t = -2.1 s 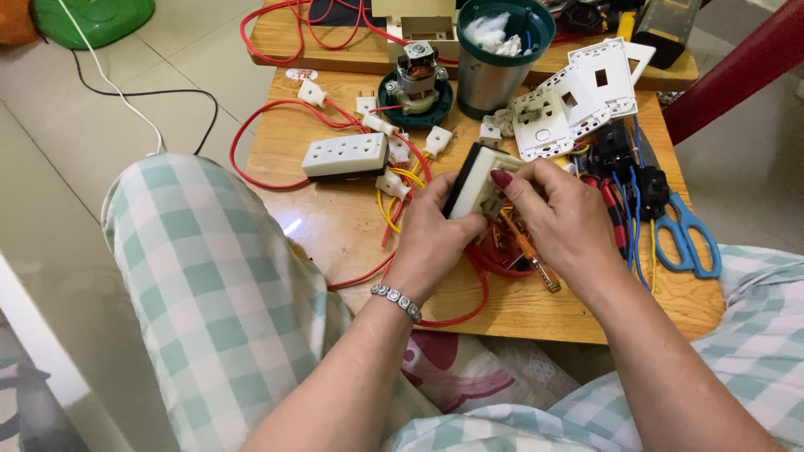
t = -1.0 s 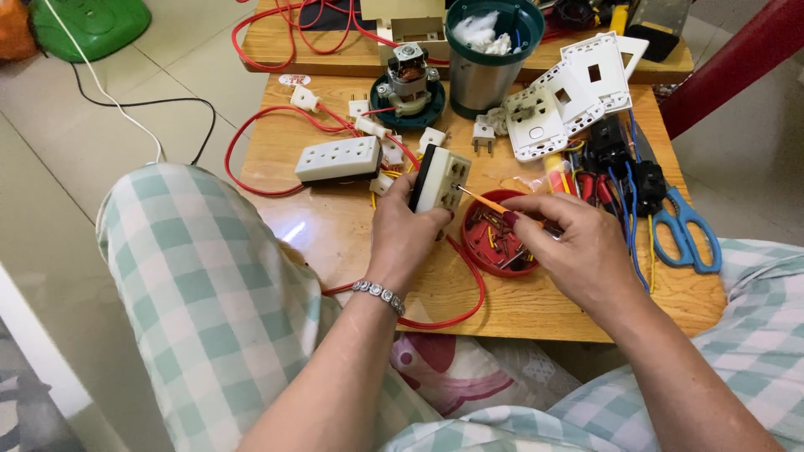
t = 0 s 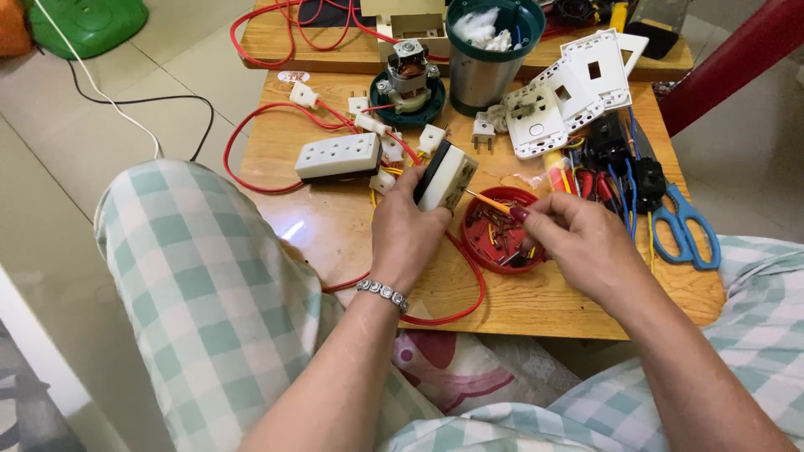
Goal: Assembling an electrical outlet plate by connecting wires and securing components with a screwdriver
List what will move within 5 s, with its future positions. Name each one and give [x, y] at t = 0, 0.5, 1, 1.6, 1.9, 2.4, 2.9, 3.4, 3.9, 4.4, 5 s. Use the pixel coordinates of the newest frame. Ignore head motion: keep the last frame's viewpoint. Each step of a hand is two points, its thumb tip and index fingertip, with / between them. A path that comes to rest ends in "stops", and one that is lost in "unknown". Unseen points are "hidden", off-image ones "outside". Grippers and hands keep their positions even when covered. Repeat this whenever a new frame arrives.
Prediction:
orange screwdriver: [506, 210] [505, 213] [501, 218] [499, 223] [506, 234] [500, 234] [500, 235] [495, 224] [500, 233] stops
left hand: [441, 215]/[431, 170] [441, 215]/[433, 171] [441, 218]/[436, 172] [442, 218]/[432, 173] [441, 224]/[436, 179] [438, 229]/[437, 184] [439, 224]/[436, 182] [444, 222]/[439, 179] [441, 221]/[439, 177] [441, 220]/[441, 177] [442, 225]/[445, 182]
right hand: [530, 225]/[525, 228] [531, 225]/[521, 237] [523, 228]/[512, 239] [513, 230]/[511, 228] [520, 231]/[514, 232] [510, 252]/[492, 230] [506, 249]/[494, 227] [512, 239]/[489, 222] [500, 259]/[492, 221] [522, 237]/[501, 225] [514, 224]/[519, 231]

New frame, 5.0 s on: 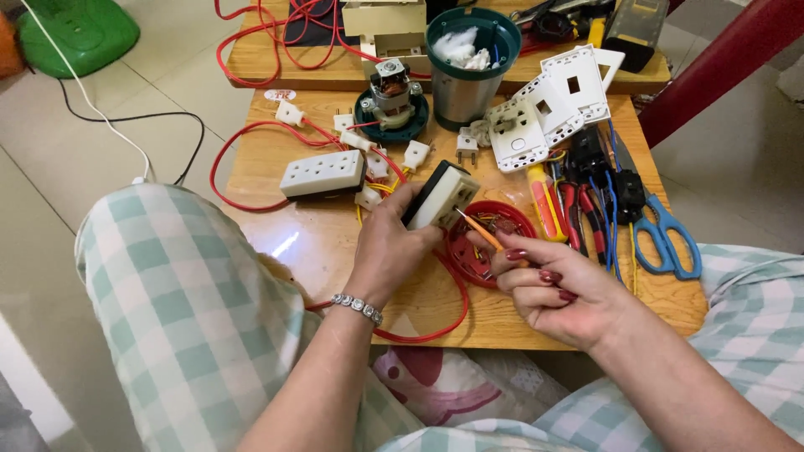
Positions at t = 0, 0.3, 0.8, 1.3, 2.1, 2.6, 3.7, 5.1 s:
cream power strip with black base: [442, 198] [436, 196] [440, 196] [442, 196] [438, 200] [414, 188] [418, 190] [434, 180]
orange screwdriver: [492, 241] [483, 230] [489, 232] [494, 235] [491, 238] [523, 210] [518, 200] [541, 229]
left hand: [433, 235]/[435, 192] [434, 230]/[433, 189] [434, 228]/[433, 187] [436, 229]/[437, 183] [432, 236]/[432, 189] [427, 201]/[397, 173] [420, 185]/[387, 181] [437, 202]/[405, 181]
right hand: [503, 233]/[507, 240] [505, 253]/[481, 228] [492, 256]/[481, 229] [503, 232]/[496, 234] [501, 222]/[517, 237] [508, 216]/[535, 237] [512, 210]/[515, 201] [532, 252]/[540, 233]

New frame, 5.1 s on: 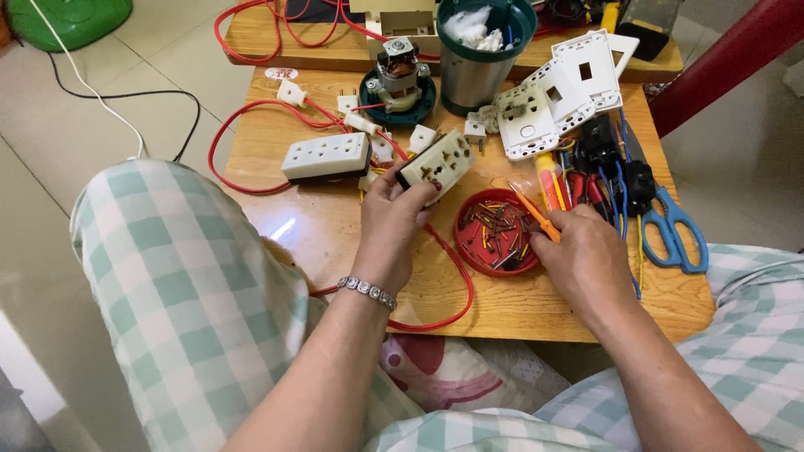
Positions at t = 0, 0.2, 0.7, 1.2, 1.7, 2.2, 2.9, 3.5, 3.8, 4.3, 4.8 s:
cream power strip with black base: [436, 167] [448, 170] [495, 177] [500, 179] [508, 188] [508, 194] [449, 174] [443, 183] [425, 177] [432, 199] [431, 200]
orange screwdriver: [543, 220] [551, 218] [533, 183] [527, 192] [538, 195] [538, 192] [566, 187] [541, 225] [552, 222] [552, 221] [544, 220]
left hand: [439, 189]/[406, 168] [444, 190]/[420, 172] [477, 203]/[466, 174] [481, 203]/[469, 171] [487, 204]/[479, 174] [488, 205]/[483, 178] [420, 163]/[415, 166] [411, 157]/[409, 166] [386, 146]/[395, 160] [427, 162]/[420, 168] [442, 186]/[418, 169]
right hand: [533, 242]/[542, 223] [537, 237]/[543, 224] [498, 208]/[499, 200] [502, 219]/[503, 212] [513, 213]/[513, 209] [510, 208]/[512, 209] [536, 203]/[538, 204] [523, 248]/[528, 239] [531, 242]/[534, 233] stops

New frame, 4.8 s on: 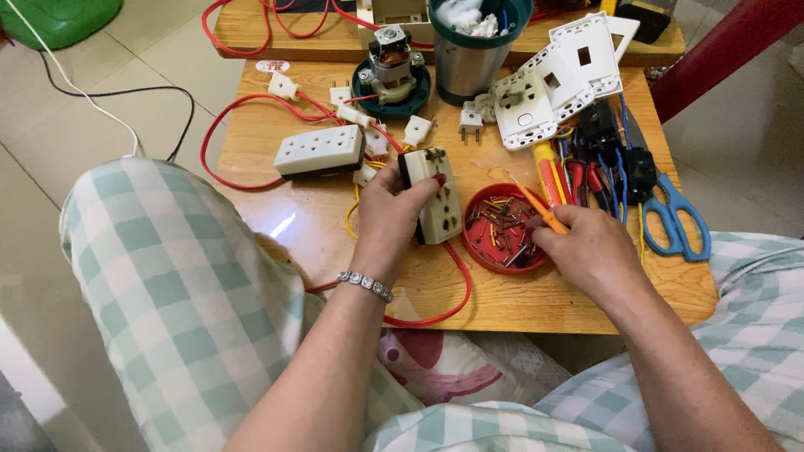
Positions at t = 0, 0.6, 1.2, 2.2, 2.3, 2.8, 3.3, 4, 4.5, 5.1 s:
cream power strip with black base: [431, 196] [456, 195] [452, 193] [429, 196] stops
orange screwdriver: [546, 215] [525, 172] [536, 172] [557, 200] [571, 197] [565, 211] [568, 210] [555, 215] [551, 203] [524, 223]
left hand: [442, 182]/[418, 164] [466, 201]/[452, 164] [464, 201]/[451, 165] [439, 182]/[417, 166] [438, 182]/[416, 166] [431, 187]/[427, 170] [432, 185]/[428, 169] [442, 183]/[420, 167] stops
right hand: [534, 237]/[539, 230] [510, 181]/[502, 199] [497, 192]/[507, 190] [533, 221]/[534, 212] [551, 217]/[554, 206] [562, 230]/[545, 227] [558, 227]/[551, 231] [551, 236]/[543, 203] [538, 231]/[539, 202] [522, 248]/[513, 233]

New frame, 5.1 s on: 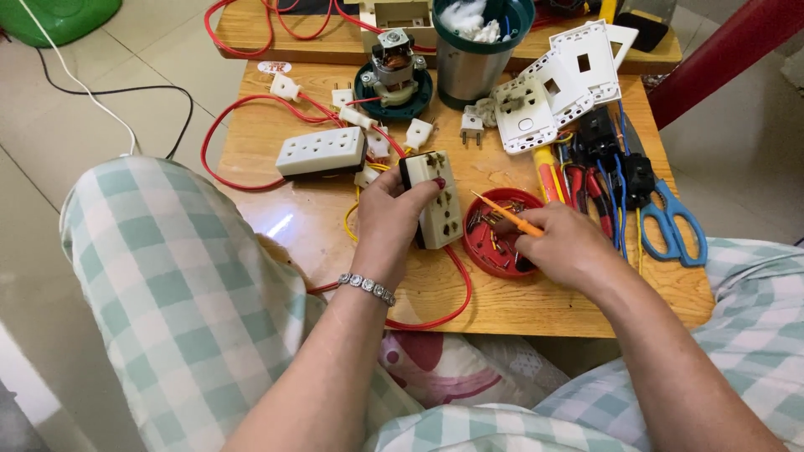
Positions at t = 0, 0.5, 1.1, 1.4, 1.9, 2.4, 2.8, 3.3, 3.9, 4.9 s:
orange screwdriver: [521, 223] [534, 224] [525, 239] [565, 218] [569, 216] [563, 219] [548, 220] [548, 215] [525, 210] [511, 208]
right hand: [520, 249]/[511, 233] [538, 259]/[530, 258] [531, 265]/[513, 258] [568, 240]/[557, 242] [569, 240]/[559, 236] [567, 245]/[559, 230] [551, 245]/[534, 223] [551, 244]/[536, 218] [523, 242]/[503, 218] [495, 229]/[496, 219]

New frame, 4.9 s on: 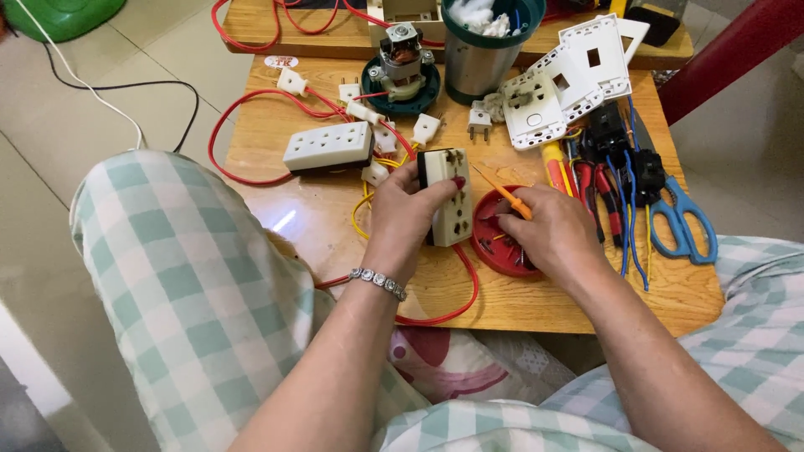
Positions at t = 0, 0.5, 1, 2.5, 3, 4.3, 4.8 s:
cream power strip with black base: [446, 197] [460, 201] [461, 204] [461, 195] [459, 197] [441, 179] [439, 180]
orange screwdriver: [516, 203] [529, 168] [535, 158] [528, 180] [536, 174] [512, 196] [510, 198]
left hand: [458, 190]/[432, 165] [467, 197]/[454, 174] [471, 200]/[457, 172] [474, 205]/[465, 166] [468, 201]/[457, 166] [452, 195]/[438, 155] [450, 198]/[439, 157]
right hand: [501, 224]/[501, 214] [493, 186]/[494, 179] [501, 182]/[503, 177] [490, 171]/[499, 182] [500, 162]/[511, 178] [531, 214]/[509, 195] [533, 218]/[519, 209]

